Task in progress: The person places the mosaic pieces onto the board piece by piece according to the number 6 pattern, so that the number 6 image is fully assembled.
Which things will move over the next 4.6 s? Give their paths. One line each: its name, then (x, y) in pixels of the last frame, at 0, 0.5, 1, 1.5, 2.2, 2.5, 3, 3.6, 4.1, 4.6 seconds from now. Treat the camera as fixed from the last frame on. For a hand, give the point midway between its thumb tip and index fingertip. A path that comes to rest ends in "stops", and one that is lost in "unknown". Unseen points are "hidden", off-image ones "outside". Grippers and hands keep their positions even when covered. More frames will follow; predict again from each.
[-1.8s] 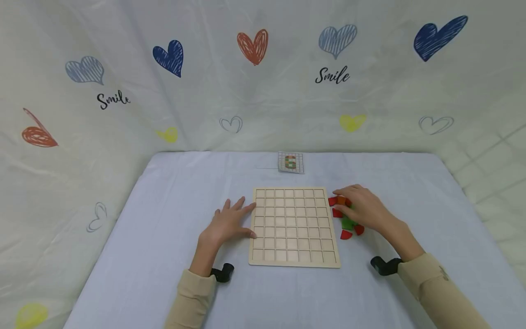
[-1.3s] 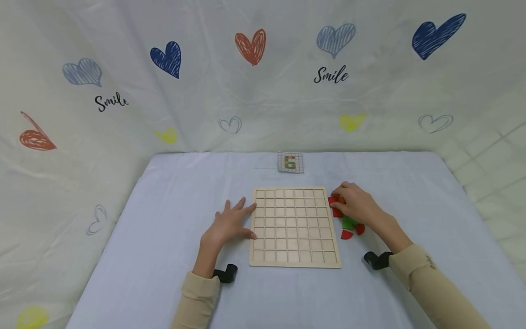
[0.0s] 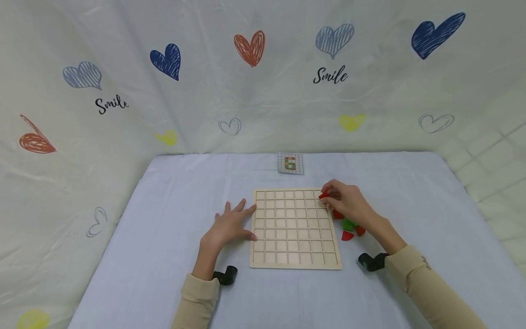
red quarter-circle tile: (323, 196) (316, 195) (310, 197) (305, 197) (301, 203) stops
right hand: (330, 198) (320, 198) (314, 200) (311, 199) (306, 201) (305, 201) (322, 200) (357, 205) (371, 211) (372, 215)

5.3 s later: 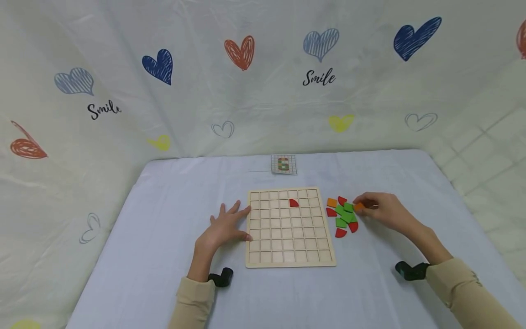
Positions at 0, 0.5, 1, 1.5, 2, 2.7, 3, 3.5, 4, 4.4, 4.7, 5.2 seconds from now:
orange square tile: (358, 207) (343, 202) (325, 201) (308, 202) (295, 202) (286, 203) stops
right hand: (362, 208) (350, 204) (333, 204) (315, 204) (302, 203) (293, 204) (293, 205) (297, 204) (316, 201) (331, 204) (336, 204) (342, 201)

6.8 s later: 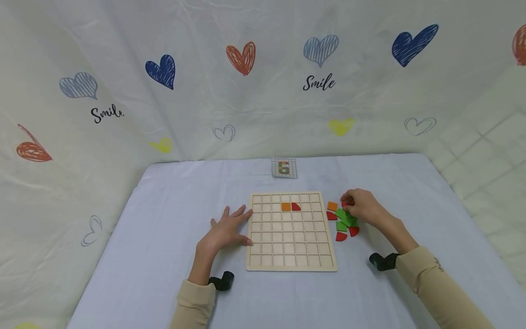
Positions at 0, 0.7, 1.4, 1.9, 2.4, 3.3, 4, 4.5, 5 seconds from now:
red quarter-circle tile: (344, 203) (343, 200) (323, 202) (307, 202) (293, 203) (276, 206) stops
right hand: (350, 206) (348, 203) (329, 201) (312, 202) (299, 202) (283, 204) (282, 206) (291, 205) (313, 203)

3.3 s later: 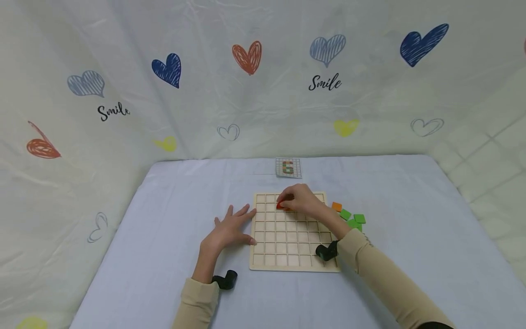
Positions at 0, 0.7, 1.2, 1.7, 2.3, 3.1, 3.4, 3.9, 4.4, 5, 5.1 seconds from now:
right hand: (287, 204) (286, 206) (295, 205) (318, 203) (340, 206) (343, 208) (343, 208) (350, 211) (354, 216) (347, 214) (345, 213)

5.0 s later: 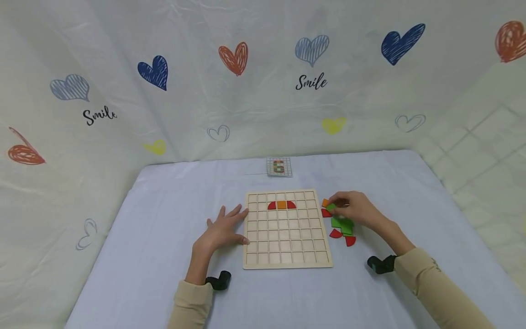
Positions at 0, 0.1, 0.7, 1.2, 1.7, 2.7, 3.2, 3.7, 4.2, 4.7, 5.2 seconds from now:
green square tile: (331, 208) (329, 207) (310, 208) (297, 208) (282, 213) (271, 214) stops
right hand: (336, 210) (335, 209) (317, 209) (304, 211) (290, 214) (279, 217) (284, 216) (300, 212) (319, 203) (333, 200) (333, 204)

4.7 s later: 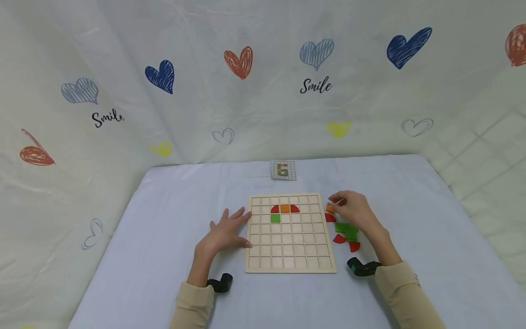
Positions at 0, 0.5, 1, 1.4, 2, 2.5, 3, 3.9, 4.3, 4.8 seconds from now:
orange square tile: (330, 208) (331, 208) (331, 209) (331, 206) (328, 205) (321, 204) (311, 207) (290, 218) (280, 225) (275, 227)
right hand: (337, 204) (337, 208) (337, 209) (334, 207) (335, 204) (328, 205) (320, 208) (298, 220) (288, 226) (284, 229)

